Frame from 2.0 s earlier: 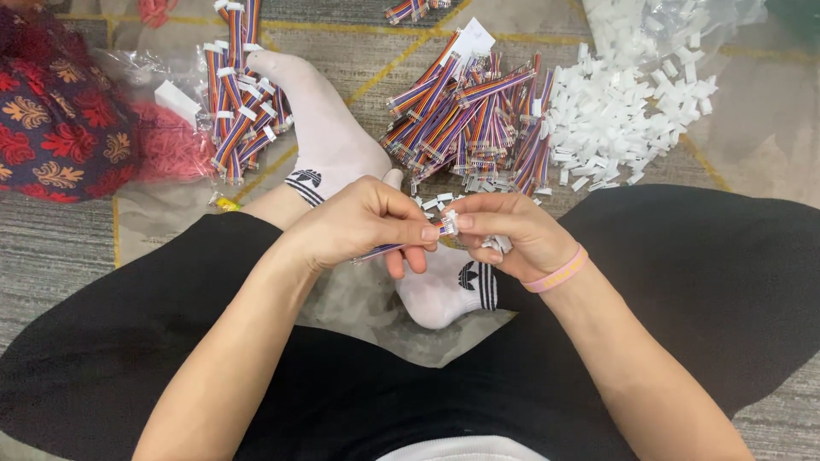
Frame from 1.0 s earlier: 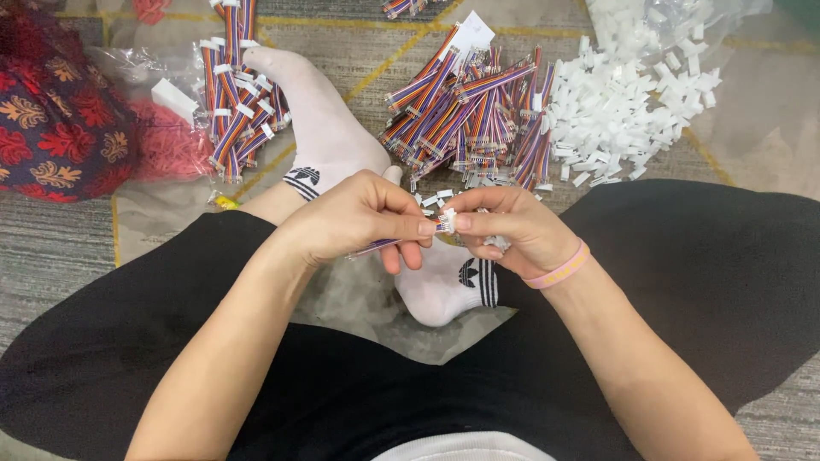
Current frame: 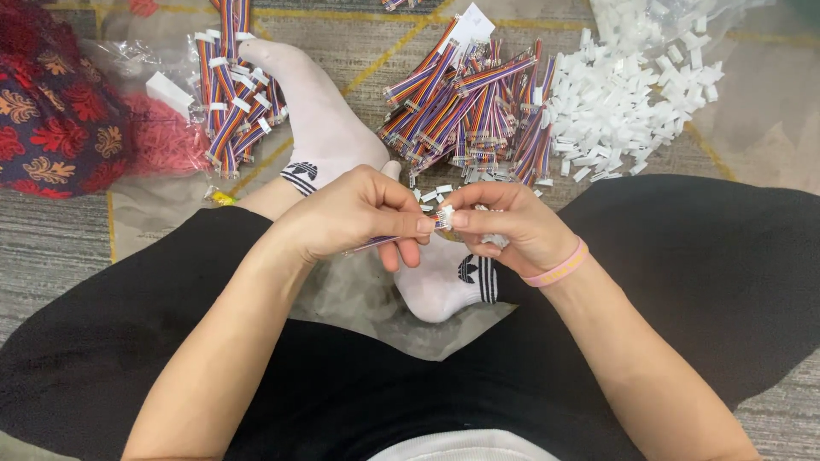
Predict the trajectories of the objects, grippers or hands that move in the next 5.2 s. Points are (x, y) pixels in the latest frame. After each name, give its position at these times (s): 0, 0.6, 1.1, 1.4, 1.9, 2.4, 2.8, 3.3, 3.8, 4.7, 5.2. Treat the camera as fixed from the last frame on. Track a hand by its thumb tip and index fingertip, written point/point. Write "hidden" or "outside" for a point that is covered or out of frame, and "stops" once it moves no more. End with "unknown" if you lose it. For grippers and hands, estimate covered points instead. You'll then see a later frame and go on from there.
multicolored ribbon cable: (392, 236) (409, 229) (424, 219) (423, 219) (416, 206) hidden hidden hidden hidden hidden hidden
multicolored ribbon cable: (496, 73) (496, 73) (496, 73) (496, 73) (496, 73) (496, 73) (503, 110) (455, 164) (445, 192) (455, 267) (460, 264)
handful of white plastic connectors: (493, 237) (483, 217) (483, 215) (481, 218) (482, 207) (505, 220) (499, 208) (497, 206) (492, 218) (506, 198) (514, 221)
left hand: (427, 232)/(424, 240) (427, 231)/(426, 240) (421, 224)/(426, 241) (417, 226)/(418, 242) (419, 213)/(418, 236) (447, 90)/(440, 80) (462, 126)/(463, 132) (467, 192)/(476, 180) (441, 162)/(455, 160) (474, 221)/(476, 242) (470, 220)/(481, 229)
right hand: (455, 222)/(448, 207) (446, 223)/(444, 211) (448, 218)/(446, 207) (444, 220)/(443, 211) (443, 208)/(439, 197) (482, 171)/(475, 173) (490, 150)/(475, 152) (456, 206)/(458, 218) (454, 228)/(450, 227) (465, 200)/(457, 192) (476, 181)/(471, 208)

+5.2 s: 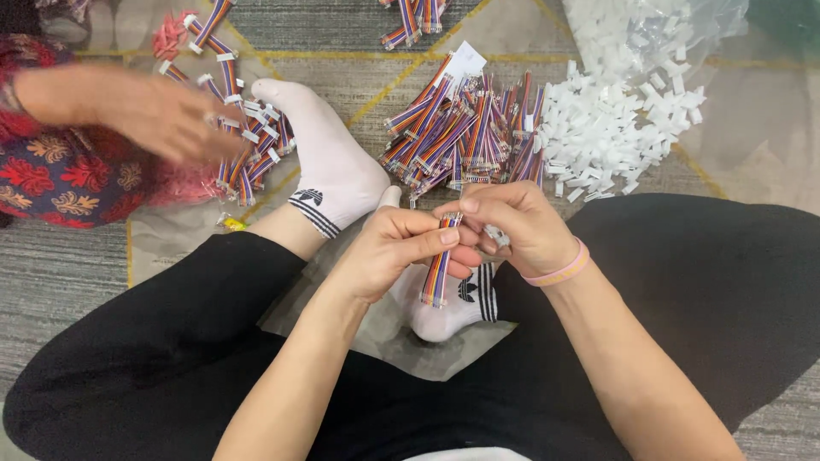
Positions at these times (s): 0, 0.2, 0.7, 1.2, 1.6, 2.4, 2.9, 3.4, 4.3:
multicolored ribbon cable: (441, 260) (437, 262) (438, 264) (430, 246) (429, 228) (429, 256) (426, 257) (397, 255) (404, 243)
handful of white plastic connectors: (496, 234) (492, 213) (490, 218) (488, 236) (493, 227) (482, 240) (479, 247) (492, 246) (475, 233)
left hand: (456, 234)/(467, 243) (454, 236)/(462, 244) (455, 237)/(461, 248) (450, 220)/(455, 231) (443, 214)/(452, 224) (442, 249)/(451, 253) (438, 264)/(445, 269) (433, 253)/(437, 259) (422, 247)/(422, 257)
right hand: (461, 200)/(457, 224) (452, 214)/(449, 213) (448, 214)/(440, 211) (457, 194)/(445, 202) (475, 189)/(443, 184) (455, 231)/(445, 205) (450, 247)/(443, 238) (461, 243)/(452, 231) (439, 246)/(438, 233)

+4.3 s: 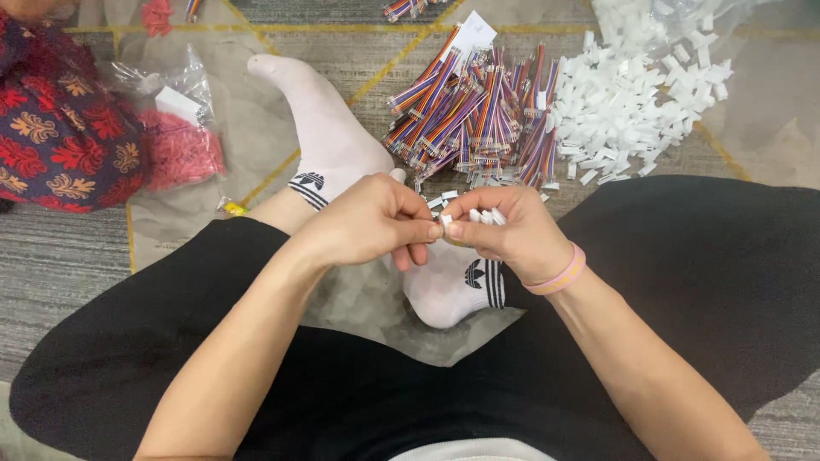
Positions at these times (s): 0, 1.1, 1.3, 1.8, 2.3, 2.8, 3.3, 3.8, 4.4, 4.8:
multicolored ribbon cable: (407, 236) (415, 220) (415, 220) (419, 221) (417, 218) (411, 218) (414, 220) (394, 181) (317, 158) (258, 140)
small white plastic connector: (446, 224) (446, 220) (444, 217) (444, 221) (448, 213) (452, 214) (453, 217) (425, 173) (330, 135) (257, 105)
handful of white plastic connectors: (487, 218) (487, 215) (484, 214) (482, 220) (487, 213) (491, 214) (490, 215) (493, 208) (506, 220) (504, 228)
left hand: (429, 234)/(430, 245) (423, 225)/(423, 240) (421, 229)/(424, 243) (424, 229)/(422, 250) (426, 225)/(421, 230) (422, 220)/(427, 222) (426, 215)/(429, 220) (393, 173)/(404, 179) (244, 51)/(251, 34) (298, 121)/(317, 79)
right hand: (448, 232)/(447, 218) (449, 226)/(448, 212) (447, 223)/(447, 211) (445, 225)/(444, 215) (449, 219)/(449, 204) (452, 218)/(454, 204) (451, 222)/(454, 208) (457, 202)/(455, 197) (490, 171)/(471, 180) (484, 181)/(468, 189)

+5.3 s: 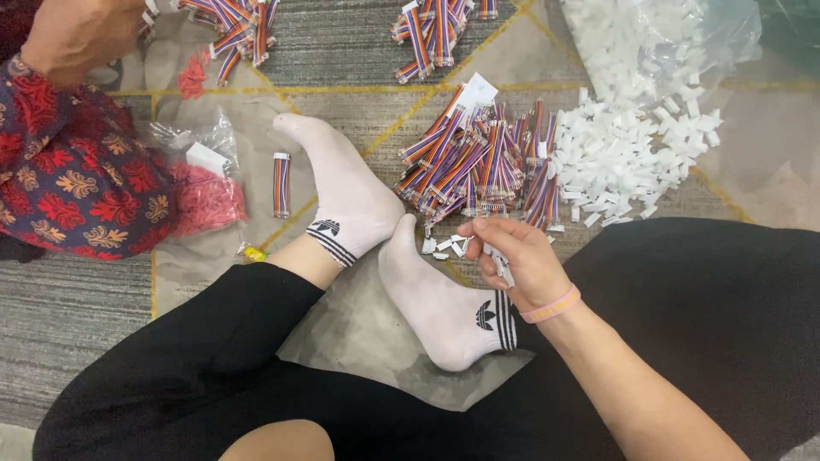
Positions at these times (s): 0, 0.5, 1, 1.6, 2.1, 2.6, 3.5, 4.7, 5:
multicolored ribbon cable: hidden (456, 167) (462, 199) (439, 202) (434, 220) (426, 225) (460, 236) (442, 250) (441, 260)
handful of white plastic connectors: (500, 264) (498, 261) (493, 262) (491, 248) (488, 253) (485, 256) (504, 237) (498, 253) (497, 260)
left hand: (409, 66)/(419, 53) (439, 192)/(438, 184) (463, 230)/(466, 220) (459, 228)/(459, 223) (438, 209)/(446, 213) (413, 189)/(428, 190) (463, 241)/(469, 245) (446, 246)/(453, 246) (449, 255)/(458, 254)
right hand: (480, 220)/(466, 227) (479, 218)/(466, 218) (462, 229)/(458, 229) (457, 252)/(459, 253) (454, 257)/(459, 260) (448, 263)/(450, 264) (472, 209)/(468, 213) (498, 224)/(454, 207) (471, 251)/(454, 224)

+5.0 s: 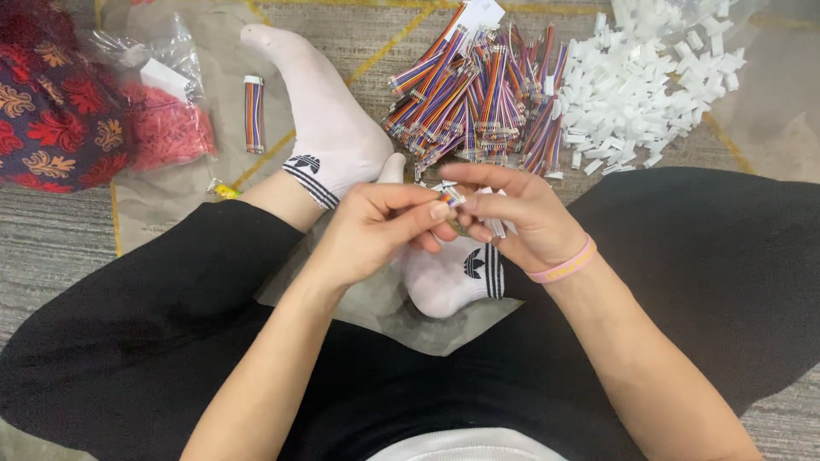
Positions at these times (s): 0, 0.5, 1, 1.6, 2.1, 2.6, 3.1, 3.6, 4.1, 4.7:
multicolored ribbon cable: (433, 215) (420, 227) (425, 230) (412, 240) (398, 242) (396, 240) (406, 226) (405, 228) (405, 228) (410, 215)
handful of white plastic connectors: (495, 215) (488, 230) (495, 240) (493, 227) (497, 234) (502, 233) (502, 217) (496, 207) stops
left hand: (442, 209)/(453, 208) (441, 212)/(452, 211) (444, 232)/(460, 227) (431, 241)/(441, 241) (429, 237)/(433, 243) (429, 230)/(433, 236) (428, 226)/(431, 229) (427, 220)/(428, 225) (425, 221)/(426, 226) (429, 212)/(433, 222)
right hand: (467, 205)/(448, 173) (460, 211)/(445, 186) (462, 222)/(445, 213) (462, 229)/(449, 212) (466, 224)/(448, 207) (466, 215)/(451, 199) (460, 216)/(449, 197) (456, 217)/(450, 199) (459, 221)/(455, 203) (449, 206)/(449, 193)

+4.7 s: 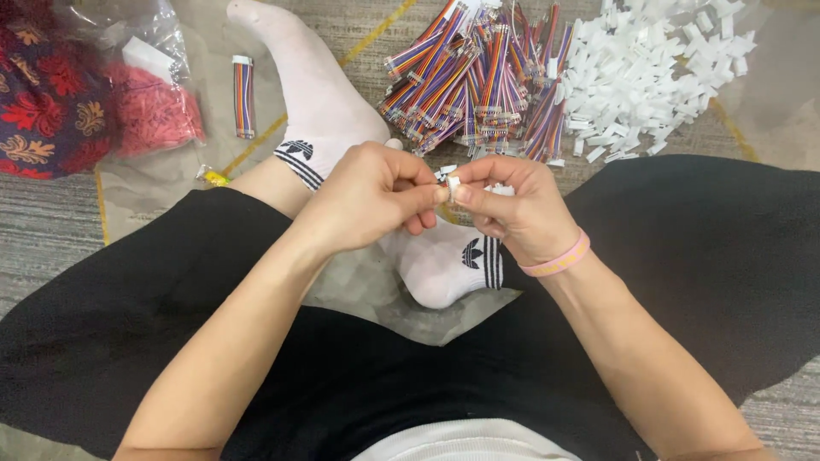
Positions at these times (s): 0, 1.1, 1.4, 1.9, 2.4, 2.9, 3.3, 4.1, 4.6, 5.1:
multicolored ribbon cable: (414, 201) (420, 199) (422, 197) (417, 202) (418, 204) (426, 189) (433, 174) (434, 167) (432, 166) (223, 87)
small white plastic connector: (454, 188) (451, 190) (451, 193) (459, 190) (457, 193) (460, 182) (469, 172) (466, 171) (463, 172) (223, 61)
handful of white plastic connectors: (500, 191) (495, 197) (493, 201) (505, 192) (505, 192) (507, 193) (511, 204) (512, 198) (509, 196) (499, 200)
left hand: (433, 198)/(437, 208) (421, 202)/(419, 218) (424, 200)/(420, 220) (421, 178)/(424, 190) (421, 189)/(426, 200) (436, 175)/(444, 174) (448, 198)/(445, 187) (440, 184)/(432, 184) (445, 189)/(441, 187) (226, 82)/(220, 88)
right hand: (454, 193)/(454, 179) (451, 196)/(450, 186) (448, 200)/(449, 189) (458, 195)/(456, 182) (458, 198)/(456, 185) (461, 188)/(459, 175) (477, 179)/(473, 167) (476, 181)/(472, 165) (469, 179)/(468, 164) (476, 145)/(466, 151)

